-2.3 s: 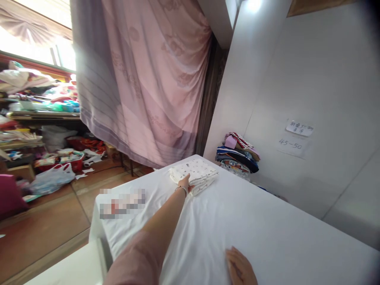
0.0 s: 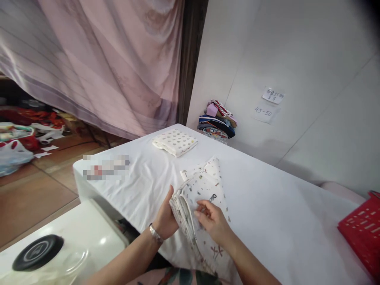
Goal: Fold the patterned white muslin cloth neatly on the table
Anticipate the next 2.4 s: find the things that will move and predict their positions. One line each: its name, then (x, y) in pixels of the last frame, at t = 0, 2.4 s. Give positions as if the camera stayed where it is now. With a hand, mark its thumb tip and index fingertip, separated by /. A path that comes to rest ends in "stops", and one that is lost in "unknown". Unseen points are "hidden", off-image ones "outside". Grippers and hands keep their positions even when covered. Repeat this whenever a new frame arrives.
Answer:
white muslin cloth with mixed small prints: (201, 210) (222, 213)
left hand: (176, 187)/(193, 193) (186, 188)/(194, 187)
right hand: (197, 213)/(196, 205) (279, 220)/(280, 209)

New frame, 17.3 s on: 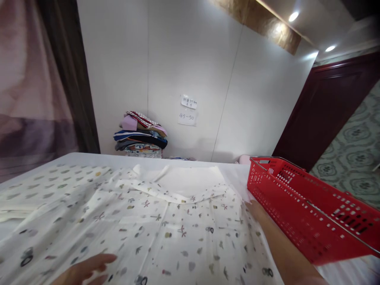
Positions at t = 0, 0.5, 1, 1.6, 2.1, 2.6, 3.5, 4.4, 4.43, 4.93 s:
white muslin cloth with mixed small prints: (160, 230) (159, 215) (155, 216) (113, 255) (106, 265) (105, 270) (98, 271) (101, 268) stops
right hand: (245, 203)/(247, 204) (214, 210)/(212, 209) (230, 191)/(230, 191) (191, 220)/(189, 226) (179, 201)/(180, 200) (218, 168)/(219, 165) outside outside/(147, 279) outside/(148, 278) (159, 282)/(152, 276)

